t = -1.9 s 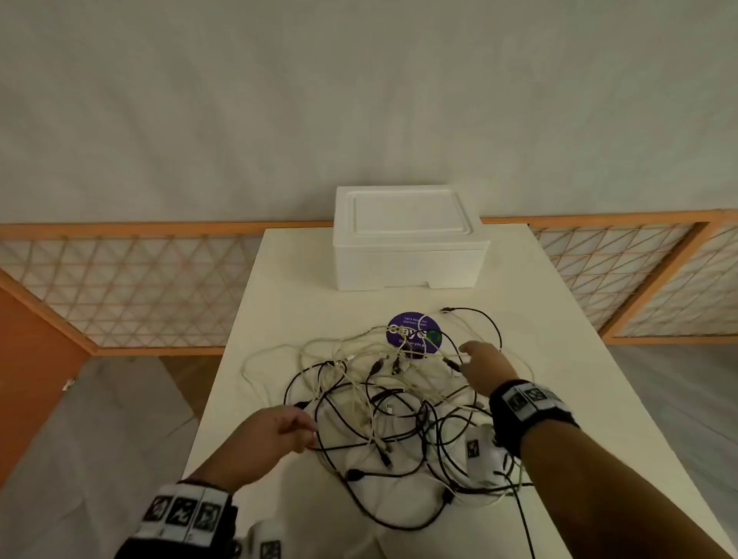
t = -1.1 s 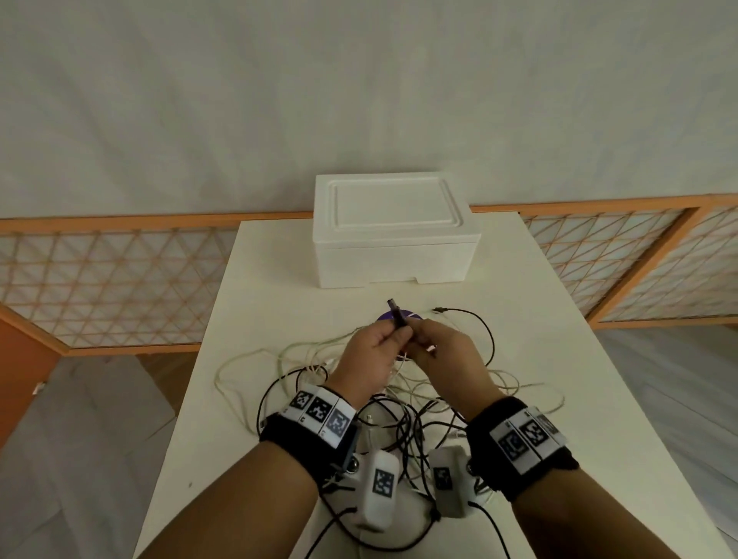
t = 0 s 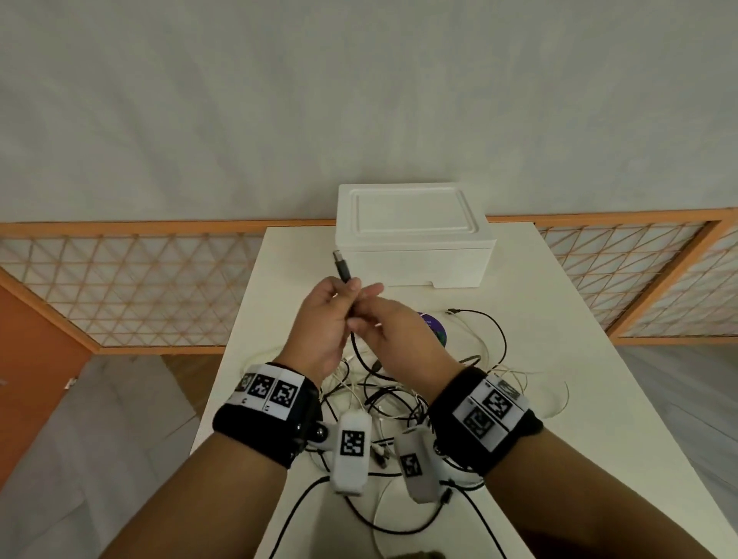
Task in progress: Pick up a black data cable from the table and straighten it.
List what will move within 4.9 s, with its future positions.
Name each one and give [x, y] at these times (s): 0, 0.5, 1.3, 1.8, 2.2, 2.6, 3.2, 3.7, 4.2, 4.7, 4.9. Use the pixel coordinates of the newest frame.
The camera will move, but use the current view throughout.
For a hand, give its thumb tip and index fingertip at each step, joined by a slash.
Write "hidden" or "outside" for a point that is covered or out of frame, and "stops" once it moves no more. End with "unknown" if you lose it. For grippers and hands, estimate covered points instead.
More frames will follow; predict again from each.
black USB data cable: [371, 371] [373, 382] [360, 341] [416, 393] [382, 281] [398, 283] [338, 253] [470, 263] [408, 211] [451, 288] [447, 348]
left hand: [355, 279]/[351, 294] [346, 291]/[364, 300] [136, 259]/[153, 266] [420, 326]/[419, 298] [385, 236]/[392, 235] [379, 229]/[394, 223] [414, 340]/[404, 347] [394, 301]/[401, 305] [329, 214]/[335, 225] [395, 315]/[412, 309] [392, 326]/[391, 327]
right hand: [351, 320]/[346, 310] [358, 310]/[362, 319] [457, 368]/[462, 379] [408, 311]/[413, 310] [425, 363]/[434, 374] [420, 369]/[404, 370] [420, 296]/[414, 291] [386, 321]/[391, 311] [395, 393]/[397, 396] [417, 299]/[410, 302] [428, 302]/[423, 306]

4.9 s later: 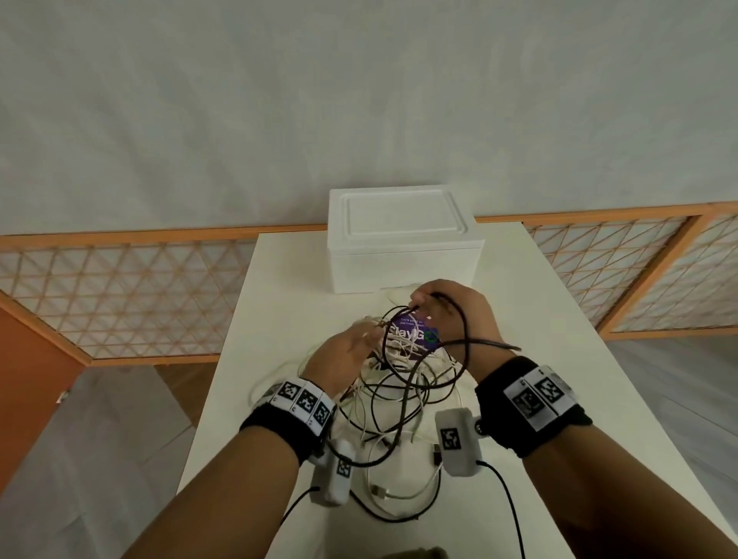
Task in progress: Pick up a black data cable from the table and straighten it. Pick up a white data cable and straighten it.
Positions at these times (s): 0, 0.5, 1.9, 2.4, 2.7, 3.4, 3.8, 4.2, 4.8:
black USB data cable: [438, 346] [447, 312] [364, 360] [340, 349] [341, 411] [403, 374] [445, 399] [445, 509] [472, 419]
white USB data cable: hidden hidden hidden hidden hidden [509, 399] [509, 399] [480, 385] [422, 346]
left hand: [384, 326]/[384, 327] [382, 355]/[375, 355] [316, 291]/[320, 303] [114, 325]/[122, 339] [229, 314]/[239, 317] [191, 378]/[196, 394] [285, 423]/[292, 440] [366, 506]/[362, 516] [384, 346]/[397, 348]
right hand: [418, 302]/[413, 306] [442, 261]/[437, 269] [424, 322]/[430, 318] [443, 341]/[443, 342] [438, 323]/[453, 332] [589, 329]/[627, 363] [630, 375]/[651, 379] [517, 381]/[520, 369] [408, 348]/[407, 341]

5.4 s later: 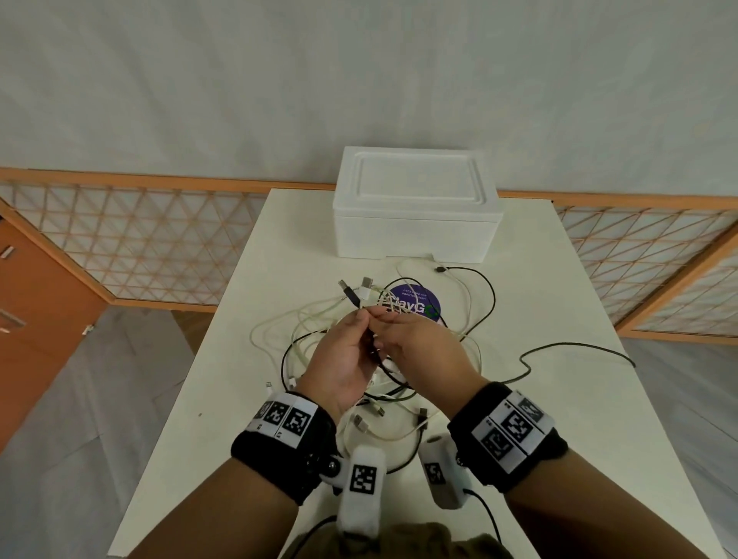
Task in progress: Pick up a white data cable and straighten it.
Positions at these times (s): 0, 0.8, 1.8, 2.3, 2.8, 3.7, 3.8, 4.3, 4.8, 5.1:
black USB data cable: [507, 379] [401, 400] [425, 360] [390, 379] [411, 345] [450, 371] [453, 367] [374, 367] [385, 345] [389, 469]
white USB data cable: [386, 302] [391, 314] [285, 234] [382, 256] [587, 262] [461, 509] [431, 481] [351, 413] [385, 342] [388, 463]
left hand: [364, 313]/[384, 312] [394, 314]/[396, 309] [377, 275]/[376, 273] [380, 310]/[379, 311] [392, 265]/[391, 258] [330, 297]/[317, 307] [325, 303]/[316, 309] [299, 298]/[317, 305] [236, 315]/[252, 319] [343, 415]/[344, 430]
right hand: [377, 335]/[358, 317] [405, 288]/[401, 283] [392, 300]/[385, 279] [412, 238]/[400, 239] [382, 291]/[382, 298] [553, 327]/[541, 310] [507, 314]/[504, 297] [370, 370]/[357, 375] [458, 350]/[455, 360] [420, 432]/[414, 437]

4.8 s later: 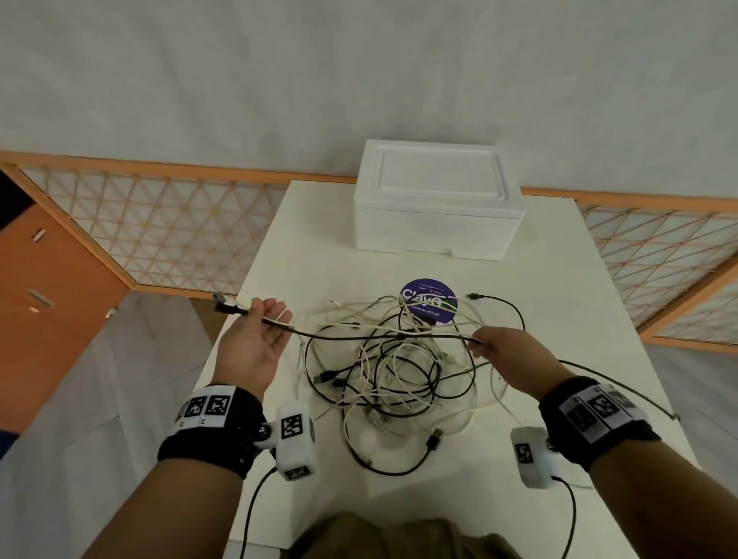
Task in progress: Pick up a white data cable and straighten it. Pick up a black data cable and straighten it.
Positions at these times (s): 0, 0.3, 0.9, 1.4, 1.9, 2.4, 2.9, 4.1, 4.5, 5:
black USB data cable: [404, 335] [402, 458] [418, 377] [416, 340] [436, 346] [445, 343] [437, 357] [450, 309] [394, 387] [411, 398]
white USB data cable: [404, 332] [402, 452] [404, 360] [422, 337] [436, 355] [450, 351] [440, 357] [431, 350] [403, 357] [379, 360]
left hand: [259, 300]/[275, 305] [359, 403]/[360, 417] [437, 338]/[429, 330] [288, 315]/[293, 326] [345, 313]/[356, 306] [398, 337]/[381, 363] [440, 369]/[450, 356] [296, 310]/[297, 321] [380, 306]/[393, 325] [383, 297]/[398, 325]
right hand: [476, 344]/[472, 354] [435, 424]/[427, 429] [422, 325]/[413, 317] [480, 354]/[493, 364] [456, 348]/[458, 351] [456, 344]/[492, 351] [445, 346]/[454, 354] [594, 416]/[619, 394] [384, 308]/[381, 315] [384, 274]/[368, 290]

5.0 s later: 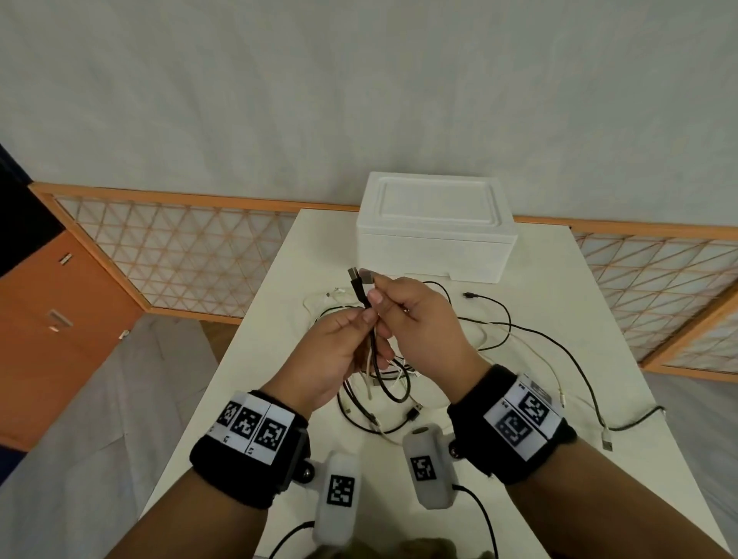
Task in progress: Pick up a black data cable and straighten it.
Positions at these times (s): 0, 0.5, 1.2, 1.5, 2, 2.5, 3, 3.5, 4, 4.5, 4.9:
black USB data cable: [398, 399] [378, 358] [380, 411] [369, 357] [347, 388] [358, 432] [365, 487] [388, 434] [363, 474] [365, 476] [364, 452]
white USB data cable: [369, 363] [369, 347] [347, 336] [364, 353] [353, 385] [379, 481] [358, 505] [303, 481] [317, 483] [278, 431] [286, 429]
thin white data cable: hidden hidden hidden hidden hidden hidden [377, 385] [377, 385] [377, 385] [363, 395] [356, 379]
left hand: [374, 307]/[388, 333] [343, 292]/[357, 299] [310, 279]/[329, 286] [240, 296]/[248, 299] unknown
right hand: [374, 285]/[359, 298] [362, 328]/[360, 351] [353, 328]/[384, 358] [399, 367]/[424, 379] [540, 398]/[592, 400] [531, 373]/[558, 376] [377, 428]/[361, 421] [390, 399]/[399, 401] [416, 398]/[414, 396] [357, 418]/[367, 400] [348, 395]/[356, 403]

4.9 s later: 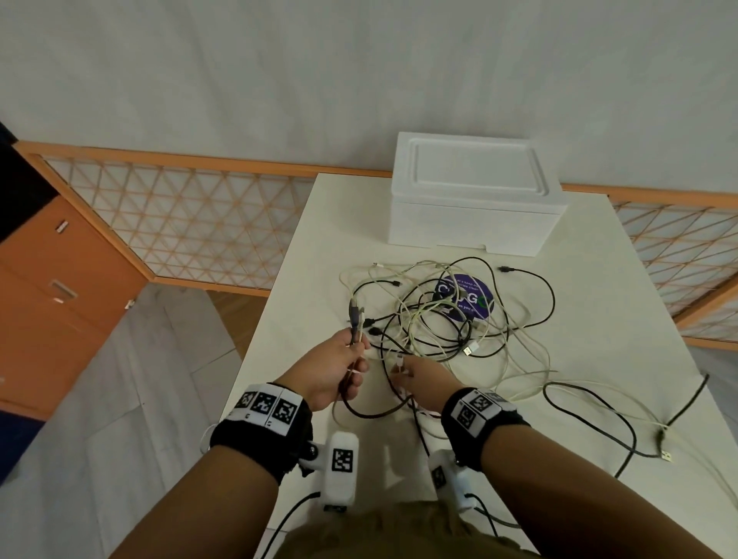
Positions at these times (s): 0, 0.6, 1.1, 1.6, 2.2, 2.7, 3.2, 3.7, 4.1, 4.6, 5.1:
black USB data cable: [422, 438] [457, 400] [451, 425] [450, 456] [455, 418] [426, 443] [449, 436] [433, 413] [453, 415] [451, 399] [430, 359]
white USB data cable: [338, 415] [419, 394] [387, 399] [398, 410] [402, 409] [364, 403] [389, 403] [409, 341] [417, 410] [422, 399] [430, 366]
thin white data cable: [401, 360] [422, 333] [414, 337] [417, 328] [397, 336] [422, 317] [426, 402] [416, 332] [420, 454] [396, 423] [442, 365]
left hand: [359, 341]/[368, 347] [407, 306]/[420, 307] [322, 279]/[324, 298] [390, 299]/[386, 308] [358, 273]/[354, 294] [262, 303]/[253, 310] [359, 254]/[356, 272] [307, 246]/[314, 270] [355, 254]/[362, 279] [407, 267]/[415, 292] [243, 311]/[244, 319]
right hand: [392, 376]/[402, 384] [396, 293]/[410, 301] [429, 339]/[438, 350] [425, 326]/[438, 335] [410, 326]/[422, 337] [571, 298]/[579, 310] [448, 301]/[460, 260] [427, 363]/[412, 329] [440, 372]/[429, 340] [394, 321]/[385, 304] [556, 361]/[583, 399]

